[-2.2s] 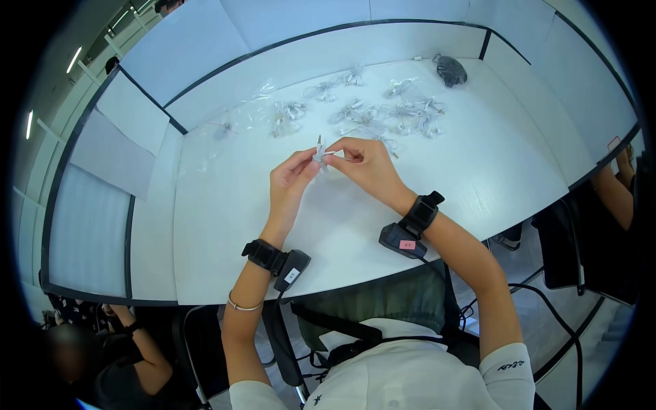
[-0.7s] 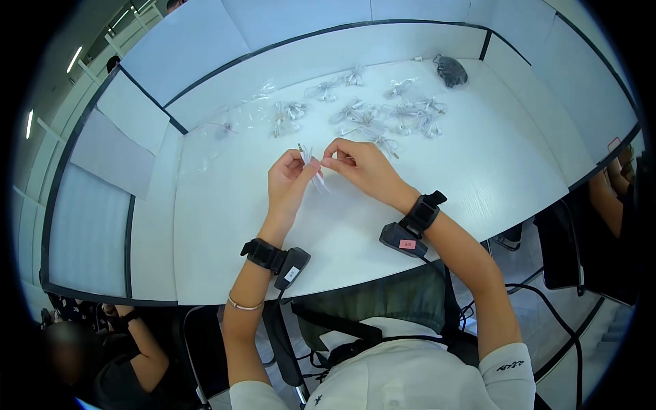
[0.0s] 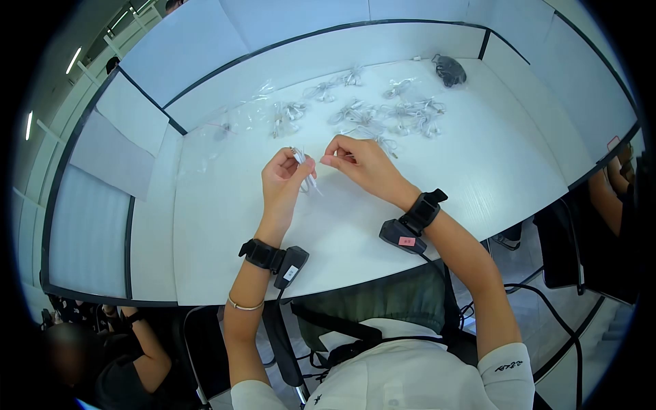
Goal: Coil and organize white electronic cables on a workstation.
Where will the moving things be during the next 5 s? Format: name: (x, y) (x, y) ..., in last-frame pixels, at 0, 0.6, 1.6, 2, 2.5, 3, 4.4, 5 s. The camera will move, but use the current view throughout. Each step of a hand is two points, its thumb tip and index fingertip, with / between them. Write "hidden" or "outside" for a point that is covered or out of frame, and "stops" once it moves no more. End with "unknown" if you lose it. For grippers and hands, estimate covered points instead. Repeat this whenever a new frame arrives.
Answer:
left hand: (311, 162)/(306, 161) (314, 164)/(310, 164) (310, 171)/(304, 142) (315, 170)/(311, 152) (321, 171)/(313, 160) (323, 172)/(316, 161) (319, 169)/(314, 161) (318, 169)/(312, 161)

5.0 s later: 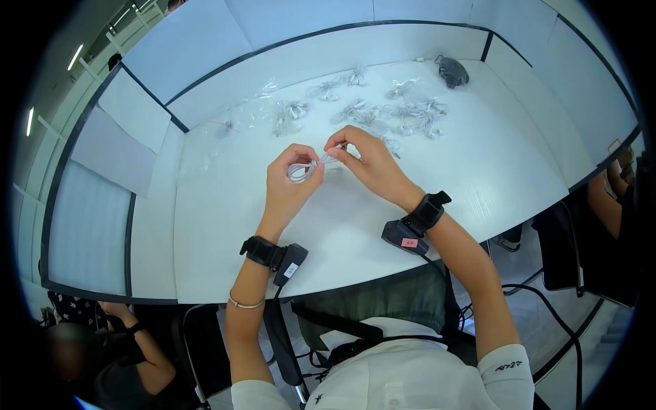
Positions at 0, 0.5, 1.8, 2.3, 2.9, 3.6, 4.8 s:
left hand: (322, 167)/(315, 160) (328, 172)/(321, 152) (323, 169)/(314, 144) (320, 164)/(317, 152) (317, 161)/(315, 151) (315, 163)/(315, 156) (316, 166)/(319, 157)
right hand: (333, 153)/(332, 148) (340, 144)/(336, 132) (334, 153)/(334, 156) (332, 159)/(338, 165) stops

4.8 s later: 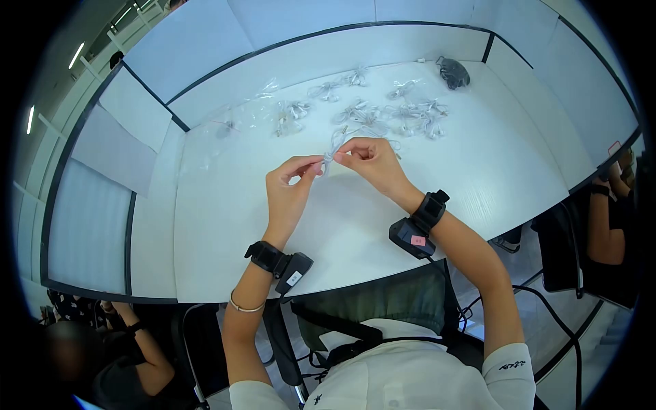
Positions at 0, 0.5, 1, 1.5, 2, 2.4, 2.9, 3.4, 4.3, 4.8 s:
white coiled earphone cable: (329, 158) (329, 159) (314, 159) (302, 154) (319, 156) (335, 138) (339, 147) (340, 149) (323, 173) (305, 167)
bunch of white bundled cables: (374, 131) (374, 131) (374, 131) (374, 131) (374, 131) (374, 131) (374, 131) (374, 131) (342, 148) (339, 142)
left hand: (317, 166)/(320, 158) (318, 166)/(322, 157) (325, 165)/(316, 149) (307, 159)/(296, 141) (318, 165)/(308, 143) (305, 162)/(304, 149) (303, 166)/(300, 152) (317, 179)/(313, 153) (320, 185)/(321, 165) (303, 172)/(297, 163)
right hand: (338, 157)/(338, 162) (338, 158)/(338, 162) (334, 162)/(324, 159) (329, 178)/(329, 170) (339, 153)/(333, 148) (360, 129)/(350, 128) (352, 153)/(345, 135) (368, 136)/(369, 107) (358, 148)/(351, 136) (339, 179)/(325, 159)

